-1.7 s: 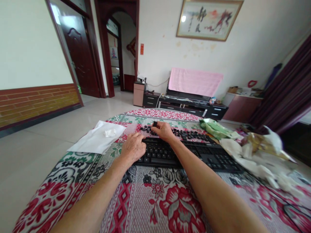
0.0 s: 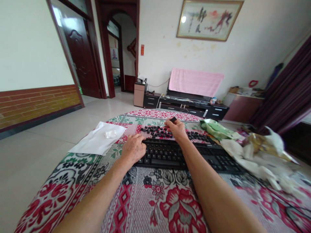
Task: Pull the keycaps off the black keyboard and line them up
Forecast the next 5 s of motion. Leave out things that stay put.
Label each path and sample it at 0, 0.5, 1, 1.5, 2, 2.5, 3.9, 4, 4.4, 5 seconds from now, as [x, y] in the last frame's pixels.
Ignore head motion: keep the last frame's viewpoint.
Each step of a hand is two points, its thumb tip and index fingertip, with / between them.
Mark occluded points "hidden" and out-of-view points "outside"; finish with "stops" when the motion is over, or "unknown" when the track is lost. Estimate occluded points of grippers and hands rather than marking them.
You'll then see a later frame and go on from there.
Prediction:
small black prying tool: [173, 120] [186, 122] [193, 128] [200, 128] [199, 129] [198, 129] [193, 130] stops
right hand: [167, 121]/[167, 121] [179, 121]/[179, 122] [186, 126]/[186, 127] [193, 126]/[193, 126] [192, 127]/[192, 128] [191, 127]/[191, 128] [185, 129]/[185, 131] stops

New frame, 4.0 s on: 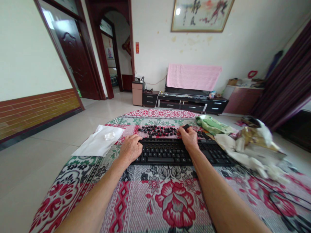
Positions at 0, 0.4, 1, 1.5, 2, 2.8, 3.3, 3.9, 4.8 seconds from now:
left hand: [139, 143]/[143, 140] [139, 143]/[143, 140] [139, 143]/[143, 140] [139, 143]/[142, 140] [140, 132]/[144, 131] [144, 133]/[147, 131] [144, 133]/[147, 131] [145, 133]/[148, 130] [149, 135]/[151, 135]

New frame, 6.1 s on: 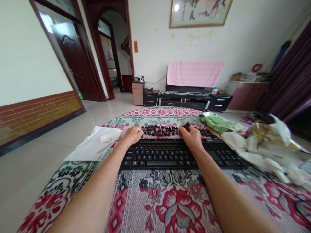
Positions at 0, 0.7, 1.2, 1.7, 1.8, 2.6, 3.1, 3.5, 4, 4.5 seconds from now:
left hand: [140, 133]/[142, 136] [141, 134]/[142, 134] [141, 136]/[142, 134] [140, 136]/[142, 134] [140, 135]/[142, 134] [140, 135]/[143, 133] [141, 134]/[144, 132] [140, 133]/[143, 132] [140, 133]/[143, 131] [138, 131]/[140, 130]

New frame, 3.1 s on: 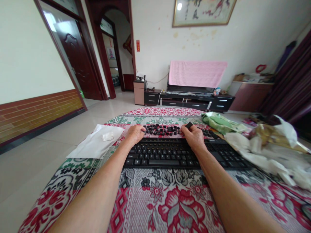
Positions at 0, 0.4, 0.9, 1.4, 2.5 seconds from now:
small black prying tool: [189, 126] [189, 126] [189, 125] [189, 125] [147, 137]
left hand: [143, 133]/[146, 131] [142, 132]/[145, 131] [142, 132]/[145, 130] [140, 130]/[142, 129] [139, 138]/[139, 140]

